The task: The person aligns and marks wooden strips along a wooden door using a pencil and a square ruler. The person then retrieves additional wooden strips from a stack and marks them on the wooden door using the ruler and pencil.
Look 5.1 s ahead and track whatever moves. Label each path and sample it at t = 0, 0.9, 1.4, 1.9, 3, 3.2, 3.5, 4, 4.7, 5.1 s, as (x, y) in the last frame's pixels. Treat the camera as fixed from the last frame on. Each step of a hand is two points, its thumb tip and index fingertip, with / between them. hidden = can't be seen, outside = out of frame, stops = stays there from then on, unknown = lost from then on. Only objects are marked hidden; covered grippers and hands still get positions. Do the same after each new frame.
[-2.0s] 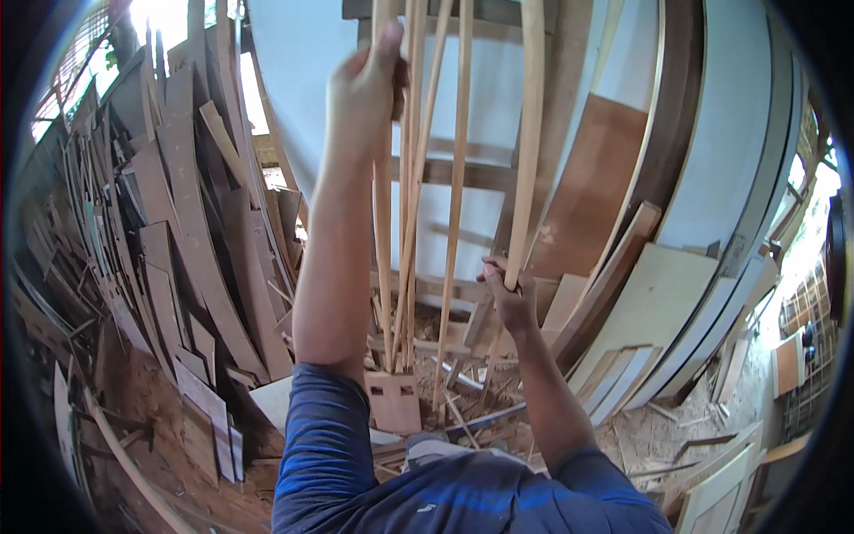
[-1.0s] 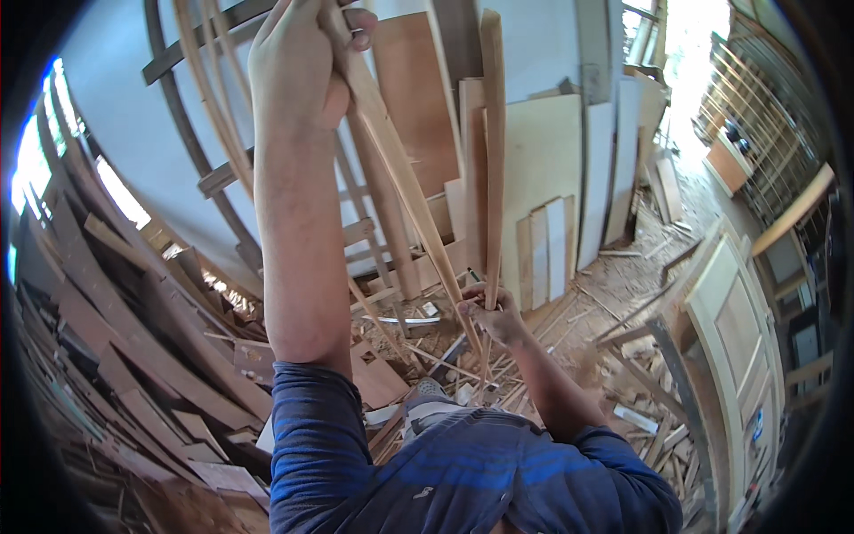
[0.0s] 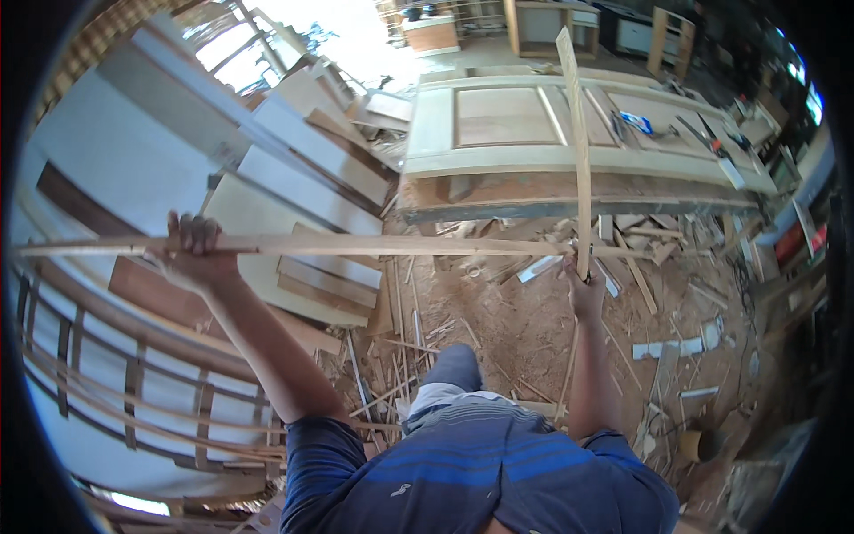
long thin wooden strip: (327, 246) (589, 186) (606, 185) (664, 121) (668, 176) (660, 179) (657, 181) (669, 163) (695, 172) (693, 173)
shorter thin wooden strip: (584, 234) (724, 195) (759, 205) (761, 196) (771, 197) (771, 194) (777, 192) (776, 194) (774, 204) (771, 202)
left hand: (141, 254)/(174, 215) (402, 125)/(434, 117) (486, 115)/(489, 116) (646, 26)/(648, 47) (629, 174)/(622, 169) (619, 175)/(614, 169) (603, 175)/(601, 166) (661, 166)/(658, 158) (694, 173)/(695, 170) (692, 173)/(692, 168)
right hand: (566, 261)/(569, 259) (721, 205)/(728, 203) (749, 203)/(747, 205) (757, 199)/(755, 203) (763, 198)/(761, 206) (761, 191)/(760, 198) (766, 190)/(765, 196) (766, 192)/(766, 199) (763, 201)/(761, 204) (760, 200)/(758, 203)

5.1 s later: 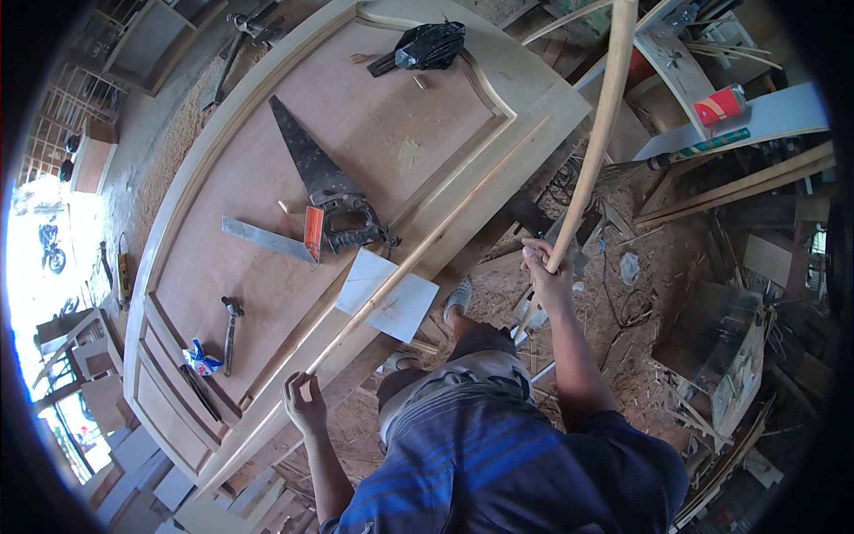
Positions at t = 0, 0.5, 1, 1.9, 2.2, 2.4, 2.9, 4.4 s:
long thin wooden strip: (315, 366) (296, 379) (295, 381) (275, 396) (267, 415) (277, 432) (307, 503) (302, 430)
shorter thin wooden strip: (570, 227) (574, 224) (574, 224) (412, 275) (384, 323) (418, 335) (467, 373) (497, 417)
left hand: (311, 380)/(304, 377) (294, 392)/(287, 388) (293, 393)/(287, 390) (245, 433)/(251, 427) (248, 439)/(250, 432) (256, 454)/(256, 446) (269, 525)/(264, 513) (272, 468)/(263, 475)
right hand: (525, 250)/(523, 254) (530, 240)/(528, 236) (529, 241)/(531, 234) (395, 313)/(399, 296) (371, 350)/(377, 322) (401, 358)/(402, 333) (475, 397)/(480, 388) (458, 426)/(460, 404)

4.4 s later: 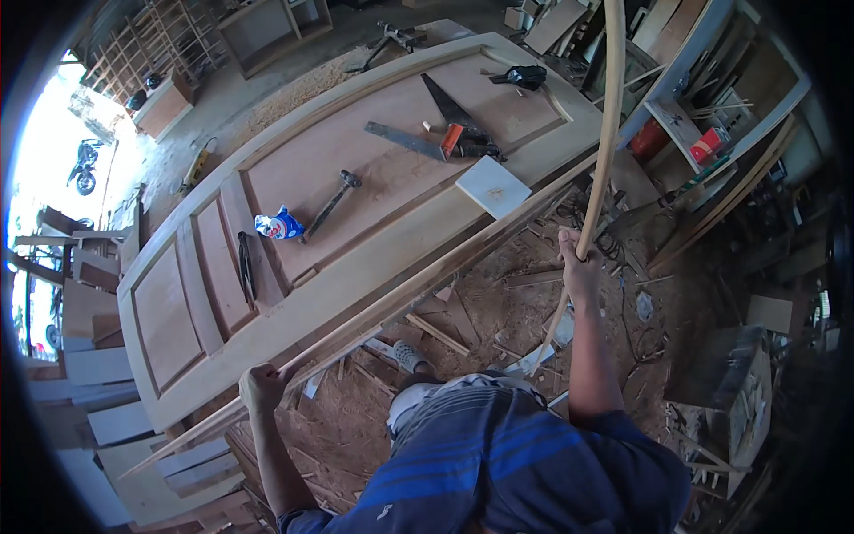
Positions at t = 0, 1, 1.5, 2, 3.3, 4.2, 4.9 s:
long thin wooden strip: (354, 327) (332, 281) (373, 226) (377, 239) (368, 273) (352, 274) (354, 258)
shorter thin wooden strip: (590, 224) (584, 221) (590, 201) (546, 194) (499, 159) (579, 165) (591, 189)
left hand: (292, 369)/(273, 378) (241, 360)/(231, 354) (375, 243)/(365, 231) (370, 266)/(365, 257) (352, 295)/(352, 286) (346, 296)/(341, 292) (335, 279)/(333, 276)
right hand: (563, 232)/(558, 232) (553, 226)/(554, 235) (569, 206)/(567, 209) (540, 208)/(539, 215) (509, 166)/(508, 162) (561, 171)/(568, 176) (593, 188)/(588, 208)

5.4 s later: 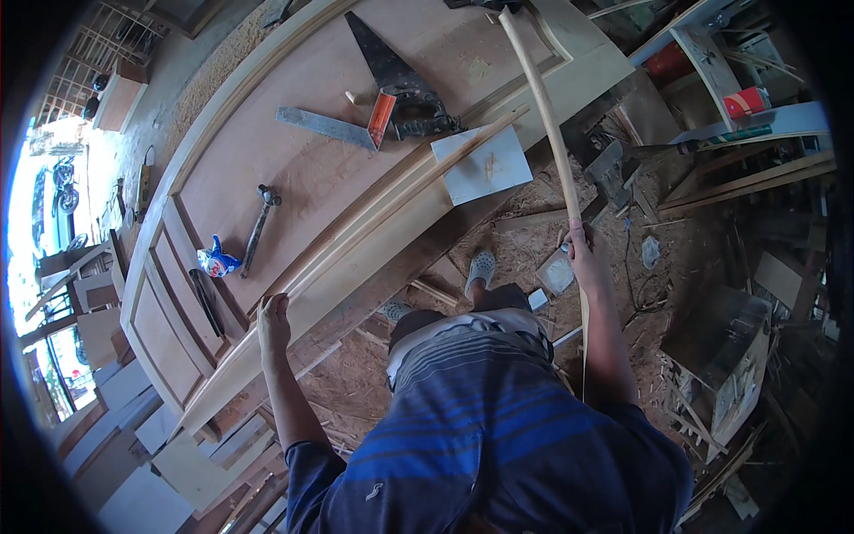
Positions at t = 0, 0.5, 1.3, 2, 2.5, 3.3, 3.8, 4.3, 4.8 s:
long thin wooden strip: (296, 287) (305, 299) (319, 281) (330, 251) (330, 242) (337, 239) (334, 245) (336, 244) (321, 255)
shorter thin wooden strip: (574, 214) (532, 221) (514, 222) (513, 212) (510, 206) (509, 207) (517, 217) (514, 201) (503, 188)
dark pencil: hidden hidden (540, 254) (539, 181) (516, 143) (491, 162) (503, 165) (515, 168) (471, 189)
left hand: (285, 300)/(284, 297) (299, 316)/(296, 317) (445, 196)/(417, 152) (487, 181)/(449, 120) (486, 186)/(453, 120) (487, 187)/(451, 122) (485, 188)/(451, 121) (488, 185)/(448, 122) (467, 172)/(452, 123)
right hand: (575, 219)/(569, 243) (540, 242)/(543, 261) (524, 244)/(532, 260) (560, 177)/(546, 173) (510, 137)/(501, 137) (501, 160)/(490, 153) (496, 157)/(483, 151) (521, 194)/(513, 175) (456, 181)/(455, 173)

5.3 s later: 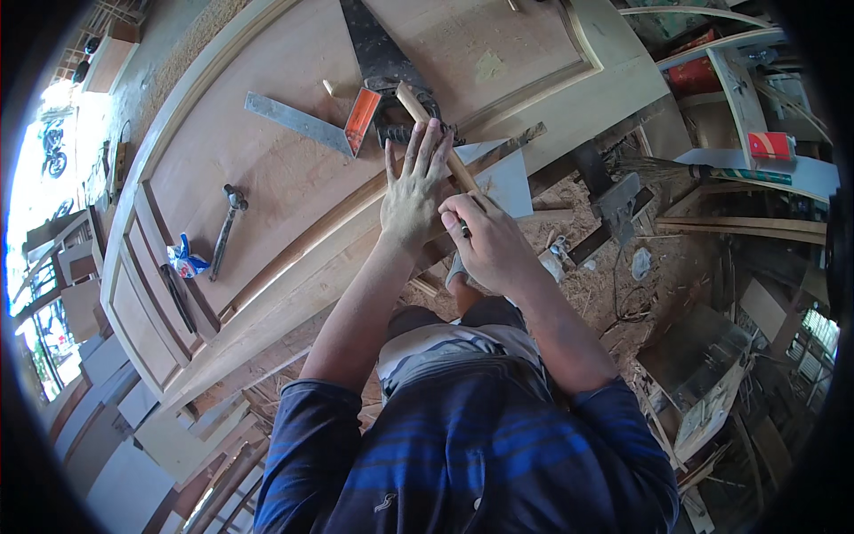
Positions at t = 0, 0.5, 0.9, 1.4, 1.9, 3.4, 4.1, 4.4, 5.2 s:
long thin wooden strip: (284, 282) (287, 282) (285, 290) (298, 280) (298, 275) (284, 299) (290, 287) (261, 307) (260, 289)
shorter thin wooden strip: (499, 224) (506, 238) (518, 241) (535, 283) (532, 248) (752, 185) (715, 172) stops
dark pencil: (463, 226) (536, 247) (542, 300) (525, 341) hidden hidden (692, 138) (653, 171) (499, 280)
metal square ruler with orange handle: (311, 127) (311, 127) (311, 127) (311, 127) (311, 127) (311, 127) (311, 127) (313, 126) (499, 222)
left hand: (453, 192)/(447, 131) (483, 210)/(446, 128) (465, 187)/(420, 123) (456, 191)/(443, 175) (452, 188)/(446, 175) (412, 201)/(389, 200) (425, 213)/(418, 199) (452, 195)/(438, 177) (442, 174)/(442, 165)
right hand: (447, 216)/(451, 211) (507, 264)/(511, 251) (526, 299)/(536, 295) (512, 324)/(520, 323) (515, 251)/(529, 257) (745, 178)/(746, 188) (684, 121)/(678, 115) (366, 140)/(357, 113) (506, 268)/(488, 253)

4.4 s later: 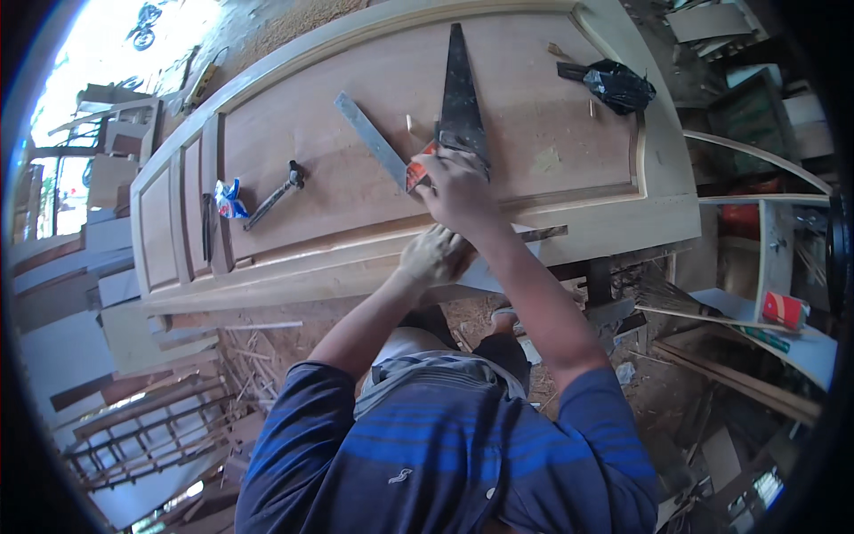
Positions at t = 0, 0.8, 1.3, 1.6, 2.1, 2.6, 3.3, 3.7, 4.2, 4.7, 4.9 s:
long thin wooden strip: (280, 276) (290, 262) (301, 274) (303, 270) stops
dark pencil: (651, 302) (479, 341) hidden hidden hidden hidden (488, 312) (470, 302) (469, 317) (469, 281) (469, 284)
metal square ruler with orange handle: (383, 151) (500, 294) (463, 254) stops
left hand: (471, 257)/(466, 238) (469, 238)/(472, 231) (467, 243)/(480, 220) (467, 240)/(484, 219) stops
right hand: (420, 187)/(422, 161) (489, 333)/(480, 315) (443, 295)/(439, 297) (440, 293)/(436, 292) (429, 294)/(426, 292) (424, 294)/(424, 291) (446, 297)/(463, 306) (438, 293)/(453, 293) (473, 290)/(482, 278) (470, 264)/(484, 249) (470, 268)/(482, 254)

